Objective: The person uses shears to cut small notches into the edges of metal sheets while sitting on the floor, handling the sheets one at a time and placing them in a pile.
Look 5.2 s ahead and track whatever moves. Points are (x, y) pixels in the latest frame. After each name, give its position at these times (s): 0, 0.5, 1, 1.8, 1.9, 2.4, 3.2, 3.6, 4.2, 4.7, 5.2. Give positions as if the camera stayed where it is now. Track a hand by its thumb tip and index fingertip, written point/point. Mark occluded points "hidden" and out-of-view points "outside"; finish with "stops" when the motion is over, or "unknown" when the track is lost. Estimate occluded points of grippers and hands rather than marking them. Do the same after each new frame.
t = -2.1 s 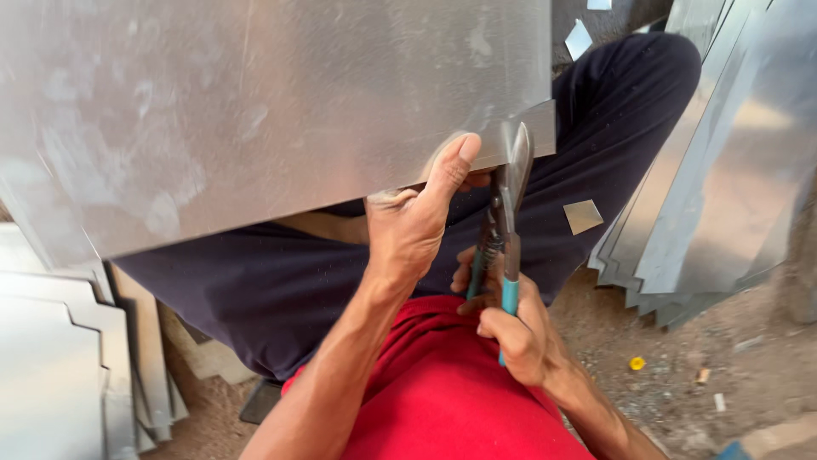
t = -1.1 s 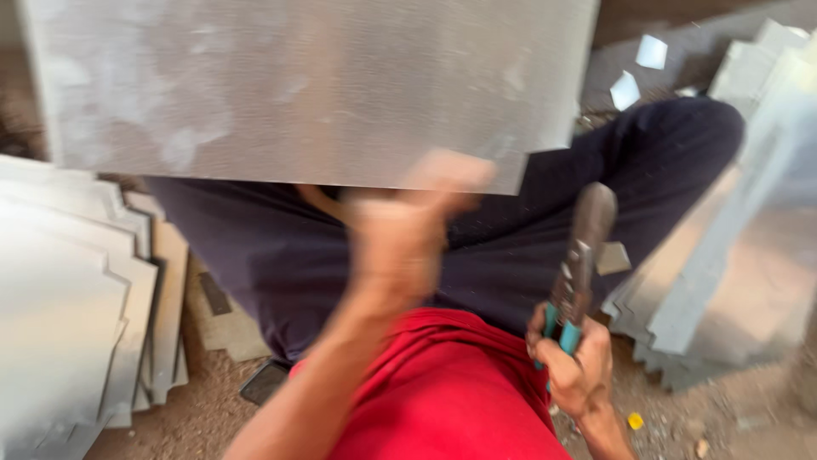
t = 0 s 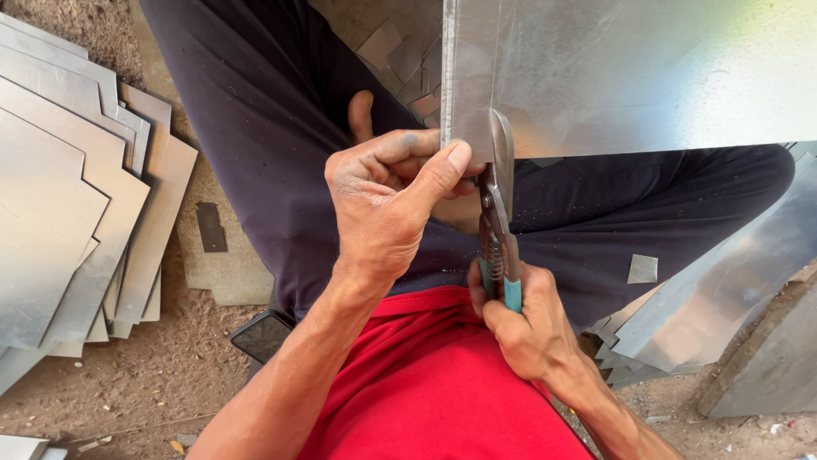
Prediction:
metal shears with teal handles: (499, 217) (544, 261) (603, 242) (578, 248) (599, 262) (398, 295) (389, 282) (485, 253) (469, 243) (453, 210) (477, 235)
silver metal sheet: (632, 64) (609, 72) (510, 36) (434, 0) outside (43, 108) outside stops
left hand: (460, 148)/(464, 140) (511, 91)/(513, 143) (651, 163)/(644, 149) (640, 143)/(606, 118) (653, 165)/(613, 121) outside outside (285, 43)/outside (358, 173)/(369, 149) (350, 162)/(356, 137) (346, 43)/(374, 110)
right hand: (492, 304)/(480, 299) (562, 350)/(528, 316) (568, 314)/(552, 258) (581, 301)/(576, 291) (568, 317)/(554, 308) (421, 349)/(385, 330) (423, 351)/(407, 340) (488, 310)/(481, 302) (484, 358)/(443, 296) (466, 309)/(441, 273) (506, 315)/(483, 292)

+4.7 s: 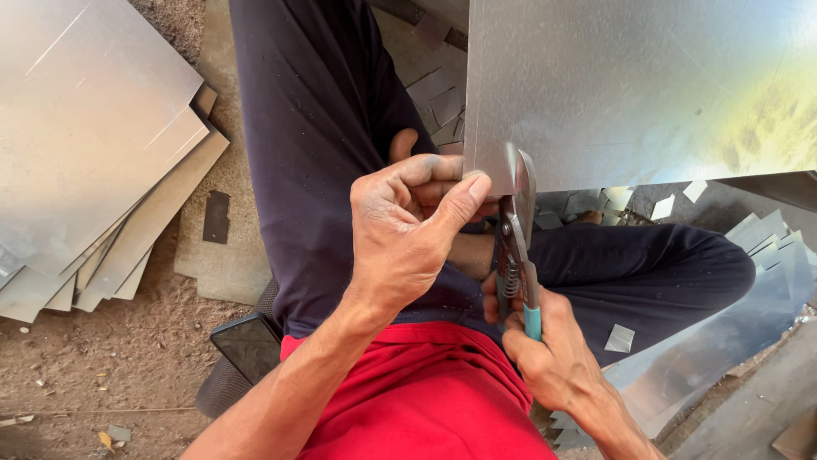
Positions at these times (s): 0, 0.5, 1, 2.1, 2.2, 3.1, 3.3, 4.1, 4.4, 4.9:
metal shears with teal handles: (517, 243) (526, 270) (595, 310) (587, 304) (575, 309) (530, 268) (525, 270) (600, 318) (596, 314) (603, 336)
silver metal sheet: (645, 83) (783, 136) (799, 187) (732, 141) (616, 116) (694, 167) (709, 179) (806, 197) outside (668, 151)
left hand: (482, 181)/(485, 162) (507, 88)/(499, 144) (643, 254)/(634, 240) (400, 117)/(410, 102) (252, 67)/(299, 61) (521, 209)/(519, 195) (522, 153)/(515, 170) (655, 265)/(649, 254) (658, 268)/(653, 257) (686, 270)/(671, 253)
right hand: (516, 332)/(492, 297) (543, 346)/(522, 323) (559, 381)/(544, 320) (558, 366)/(547, 358) (545, 367)/(530, 358) (515, 343)/(502, 329) (508, 338)/(504, 339) (565, 379)/(552, 327) (561, 366)/(546, 354) (563, 378)/(554, 379)

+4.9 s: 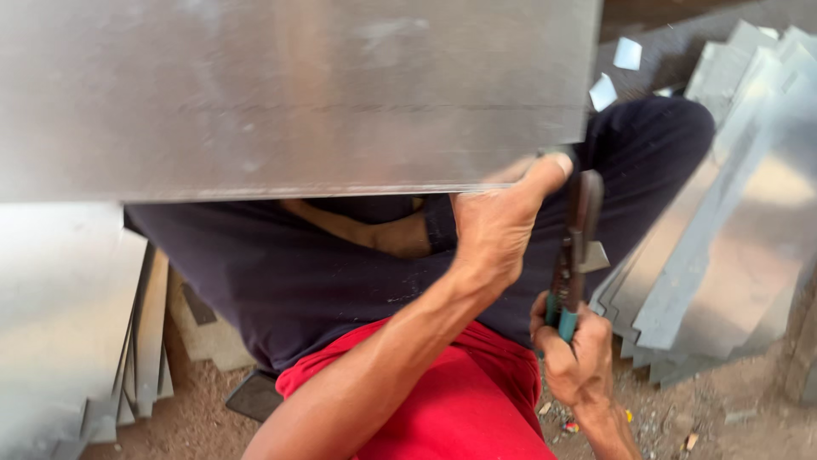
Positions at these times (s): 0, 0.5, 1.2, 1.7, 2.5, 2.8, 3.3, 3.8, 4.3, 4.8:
metal shears with teal handles: (573, 256) (520, 244) (389, 222) (416, 220) (542, 225) (547, 222) (554, 224) (440, 254) (394, 222) (422, 231)
silver metal sheet: (287, 89) (411, 38) (522, 10) (538, 19) (305, 105) (309, 107) (303, 90) (524, 5) (520, 21) (527, 30)
left hand: (565, 154)/(558, 140) (132, 169)/(171, 177) (273, 186)/(284, 169) (251, 56)/(283, 125) (511, 154)/(517, 145) (524, 155)/(532, 145) (503, 163)/(479, 134) (286, 192)/(298, 177) (289, 181)/(294, 172) (262, 74)/(292, 127)
right hand: (541, 317)/(537, 321) (520, 309)/(509, 303) (397, 319)/(381, 273) (424, 297)/(427, 297) (522, 312)/(503, 265) (525, 295)/(516, 294) (539, 299)/(535, 295) (454, 339)/(429, 305) (411, 309)/(393, 277) (442, 303)/(442, 301)

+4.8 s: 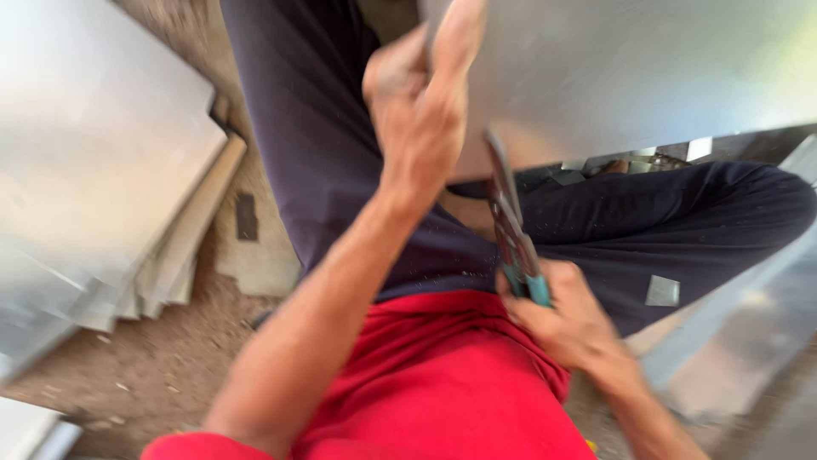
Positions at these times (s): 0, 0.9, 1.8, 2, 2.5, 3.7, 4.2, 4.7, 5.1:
metal shears with teal handles: (512, 227) (623, 241) (573, 200) (455, 252) (344, 265) (495, 200) (502, 185) (575, 253) (616, 255)
silver metal sheet: (625, 64) (491, 48) outside (169, 66) (94, 190) stops
silver metal sheet: hidden hidden outside outside outside outside outside (444, 1) (446, 31)
left hand: (462, 15)/(451, 83) (660, 173)/(655, 166) (190, 62)/(198, 48) outside outside (421, 113)/(433, 104) (415, 108)/(426, 96) (497, 84)/(498, 146) (650, 178)/(644, 166)
right hand: (517, 303)/(513, 300) (592, 314)/(578, 295) (557, 292)/(532, 260) (472, 308)/(439, 285) (395, 329)/(383, 326) (500, 304)/(466, 244) (501, 268)/(492, 263) (579, 329)/(546, 277) (583, 334)/(565, 274)

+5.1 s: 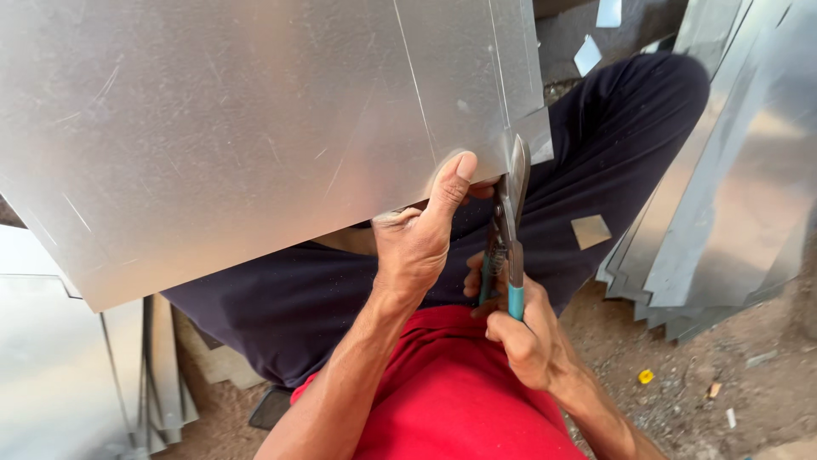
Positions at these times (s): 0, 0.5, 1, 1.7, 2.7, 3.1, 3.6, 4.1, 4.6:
metal shears with teal handles: (507, 233) (505, 224) (508, 224) (392, 240) (530, 248) (515, 210) (513, 195) (516, 200) (381, 261)
silver metal sheet: (262, 115) (258, 114) (240, 100) (431, 23) (251, 107) (279, 112) (265, 118) (207, 112) (315, 6)
left hand: (468, 168)/(468, 155) (462, 168)/(458, 155) (403, 178)/(357, 160) (278, 207)/(284, 191) (427, 153)/(435, 146) (486, 145)/(484, 132) (485, 142)/(482, 127) (357, 193)/(345, 179) (190, 222)/(207, 211)
right hand: (500, 322)/(475, 267) (494, 289)/(493, 288) (515, 297)/(511, 291) (418, 334)/(388, 277) (519, 330)/(493, 274) (506, 297)/(483, 245) (499, 271)/(491, 271) (516, 279)/(506, 267) (409, 337)/(389, 311)

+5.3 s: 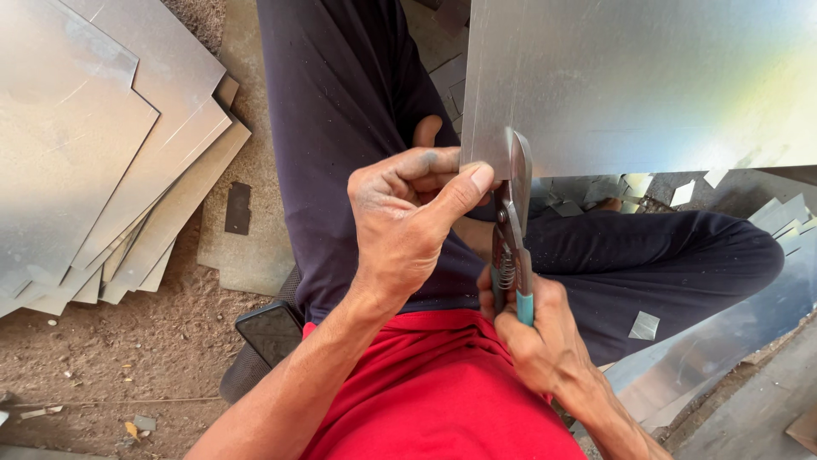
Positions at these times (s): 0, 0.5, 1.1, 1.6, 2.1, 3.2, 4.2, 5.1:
metal shears with teal handles: (513, 230) (537, 270) (626, 291) (621, 283) (616, 285) (544, 240) (638, 286) (606, 304)
silver metal sheet: (645, 77) (641, 83) (582, 93) (621, 93) (575, 64) (689, 122) (619, 90) (553, 72)
left hand: (479, 172)/(481, 152) (510, 90)/(509, 134) (675, 232)/(664, 214) (697, 225)/(679, 208) (542, 166)/(564, 150) (536, 182)/(535, 174) (707, 226)/(694, 213) (706, 230)/(692, 215)
right hand: (507, 316)/(488, 290) (558, 342)/(530, 310) (598, 361)/(581, 305) (609, 342)/(602, 327) (590, 347)/(577, 338) (538, 328)/(518, 294) (607, 352)/(589, 297) (601, 351)/(590, 343)

